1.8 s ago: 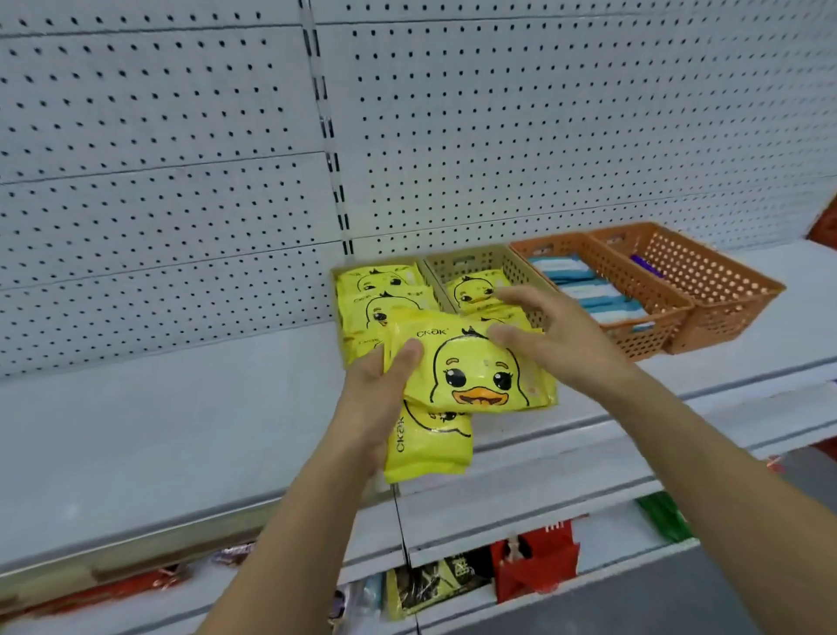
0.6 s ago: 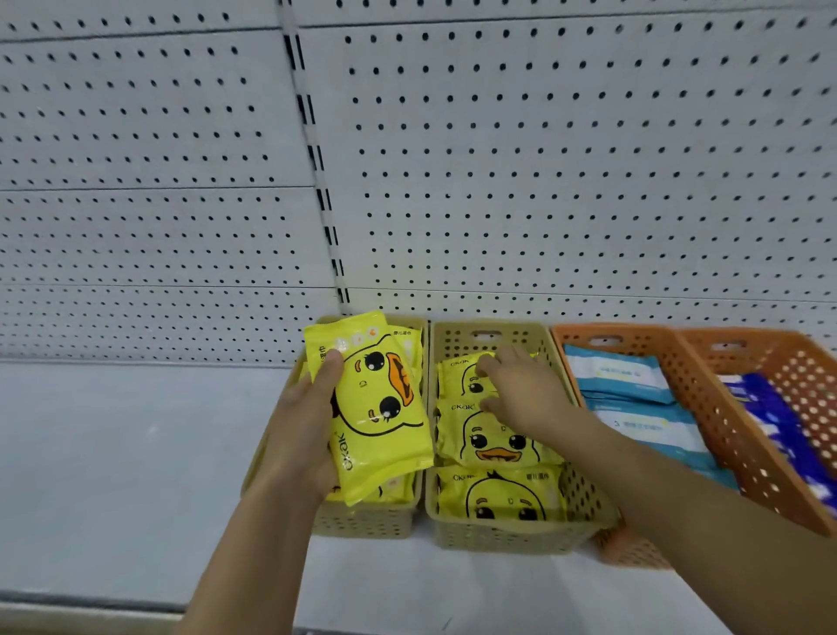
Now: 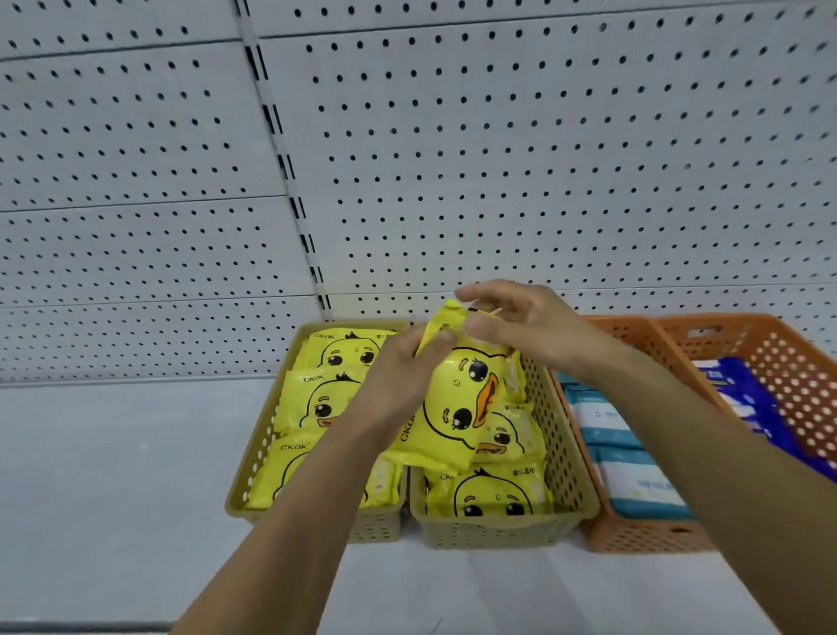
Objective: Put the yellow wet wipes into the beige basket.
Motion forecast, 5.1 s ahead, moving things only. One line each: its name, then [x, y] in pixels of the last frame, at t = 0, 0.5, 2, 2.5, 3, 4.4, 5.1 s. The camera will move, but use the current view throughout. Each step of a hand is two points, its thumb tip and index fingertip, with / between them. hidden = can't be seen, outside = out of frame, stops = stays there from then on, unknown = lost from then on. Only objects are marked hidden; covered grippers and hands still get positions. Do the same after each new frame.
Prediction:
yellow duck wet wipes pack: [454, 393] [493, 454] [478, 437] stops
left hand: [453, 324]/[471, 335] [489, 427]/[495, 408] [443, 506]/[455, 465] outside outside outside outside
right hand: [462, 318]/[452, 308] [529, 399]/[531, 388] [476, 510]/[481, 478] outside outside outside outside

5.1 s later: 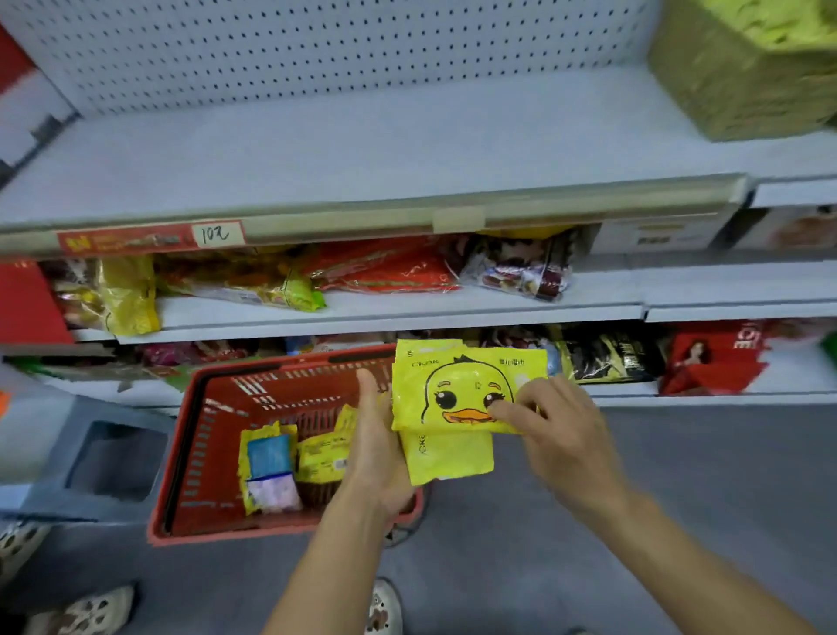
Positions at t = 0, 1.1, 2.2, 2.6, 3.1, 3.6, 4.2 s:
yellow duck wet wipes pack: [464, 389] outside outside outside outside stops
yellow duck wet wipes pack: [446, 448] outside outside outside outside outside outside
left hand: [380, 368]/[448, 376] outside outside outside outside outside outside
right hand: [527, 401]/[499, 399] outside outside outside/[829, 16] outside outside outside

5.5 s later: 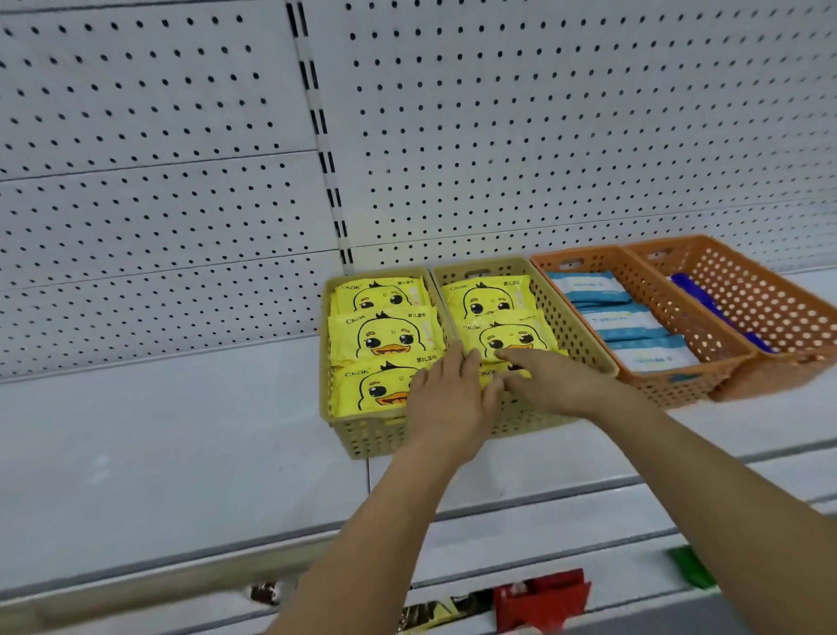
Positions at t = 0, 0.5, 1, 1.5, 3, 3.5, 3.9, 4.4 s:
yellow duck wet wipes pack: hidden hidden outside outside outside outside outside [553, 485]
yellow duck wet wipes pack: hidden hidden outside outside outside outside outside [408, 576]
left hand: [496, 376]/[472, 349] outside outside outside outside outside outside [411, 509]/[405, 472]
right hand: [498, 371]/[497, 346] outside outside outside outside outside outside [580, 473]/[548, 448]

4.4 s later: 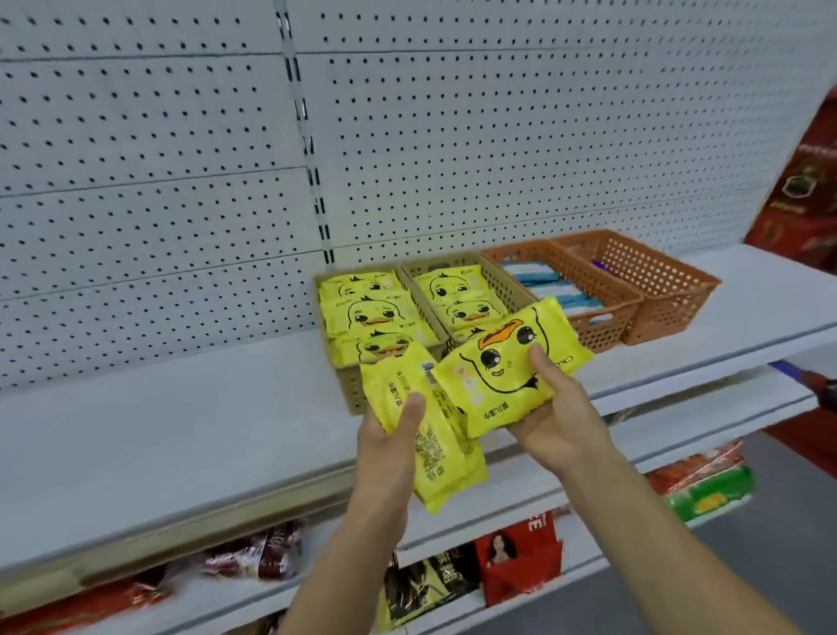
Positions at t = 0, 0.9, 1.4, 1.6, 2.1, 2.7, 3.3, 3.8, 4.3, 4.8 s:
yellow duck wet wipes pack: [510, 364] [493, 314] [489, 325] stops
yellow duck wet wipes pack: [421, 424] [405, 319] [424, 304] [428, 303] [461, 247] [447, 266] [448, 271] stops
left hand: [416, 388]/[407, 376] [380, 293]/[374, 291] [396, 275]/[394, 276] [399, 273]/[399, 276] [411, 262]/[416, 273] [447, 301]/[421, 282] [448, 303]/[422, 285] [468, 329]/[447, 319] [450, 474]/[439, 439] outside
right hand: [525, 350]/[504, 342] [471, 313]/[468, 313] [469, 325]/[469, 324] [465, 293]/[455, 270] [478, 244]/[471, 244] [461, 268]/[456, 275] [433, 296]/[425, 274] [462, 319]/[460, 323] [497, 475]/[486, 452] outside

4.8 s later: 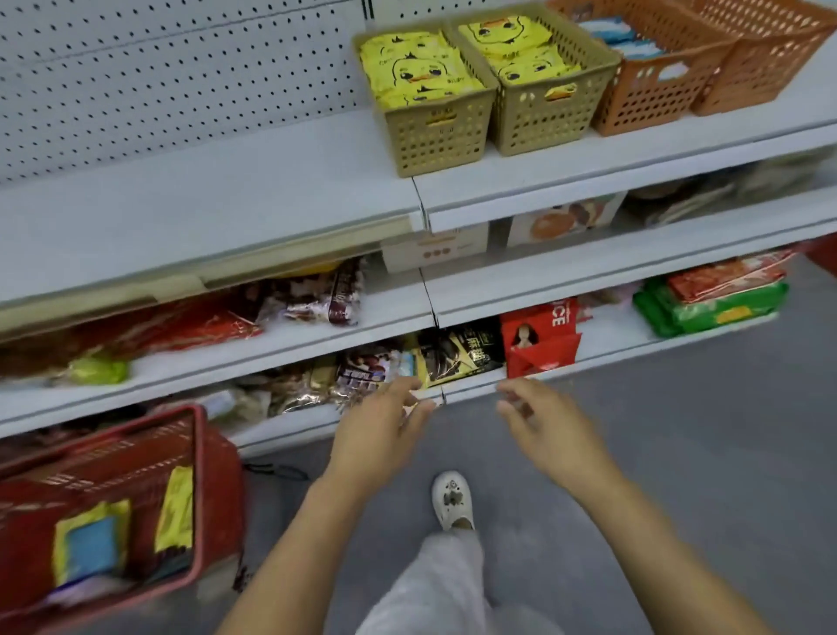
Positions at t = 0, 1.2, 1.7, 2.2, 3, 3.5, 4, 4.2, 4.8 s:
yellow duck wet wipes pack: [175, 508] [98, 508] [156, 505] [110, 491] [125, 540] [359, 333] [455, 107] [479, 71] [528, 29]
yellow duck wet wipes pack: [89, 534] [89, 534] [125, 516] [87, 521] [185, 546] [342, 405] [404, 198] [435, 156] [445, 76]
left hand: [432, 398]/[424, 380] [59, 547]/[61, 550] [118, 535]/[106, 532] [73, 510]/[81, 508] [117, 466]/[171, 461] [280, 307]/[342, 319] [394, 103]/[409, 95] [418, 61]/[434, 60] [411, 18]/[427, 32]
right hand: [500, 403]/[493, 387] [140, 526]/[153, 519] [165, 518]/[213, 501] [135, 504]/[151, 488] [156, 495]/[225, 445] [388, 310]/[390, 305] [479, 80]/[482, 105] [519, 36]/[513, 55] [548, 12]/[553, 21]

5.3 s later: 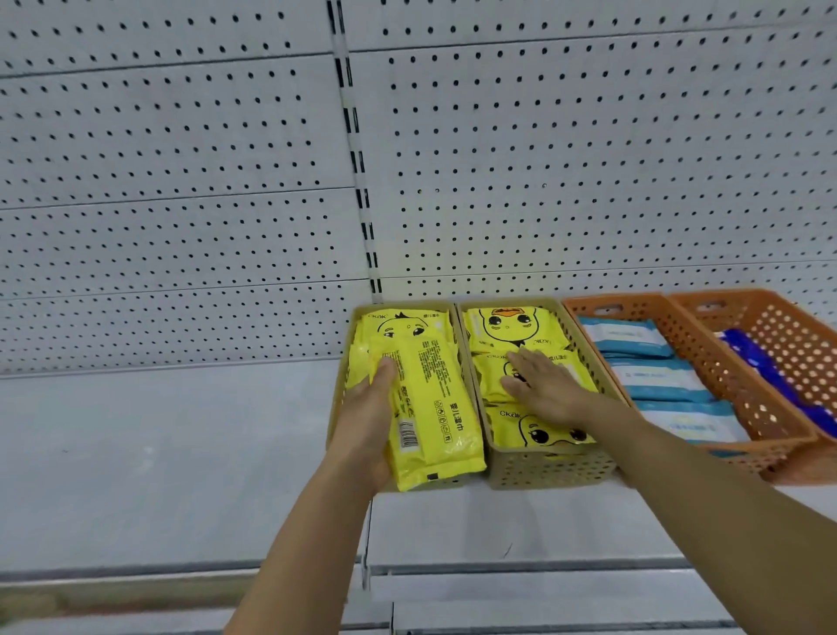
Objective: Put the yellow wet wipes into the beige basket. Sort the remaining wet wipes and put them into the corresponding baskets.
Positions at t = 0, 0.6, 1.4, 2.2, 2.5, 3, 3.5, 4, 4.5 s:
yellow duck wet wipes pack: [429, 410] [464, 364] [548, 406] [544, 418] [545, 419] [545, 419] [545, 419] hidden hidden
left hand: [391, 359]/[410, 366] [392, 314]/[405, 329] [508, 429]/[483, 400] [549, 462]/[527, 415] [494, 527]/[495, 470] outside outside outside outside
right hand: [505, 382]/[509, 354] [526, 330]/[533, 376] [590, 356]/[595, 379] [556, 421]/[566, 438] [549, 510]/[556, 460] outside outside outside outside

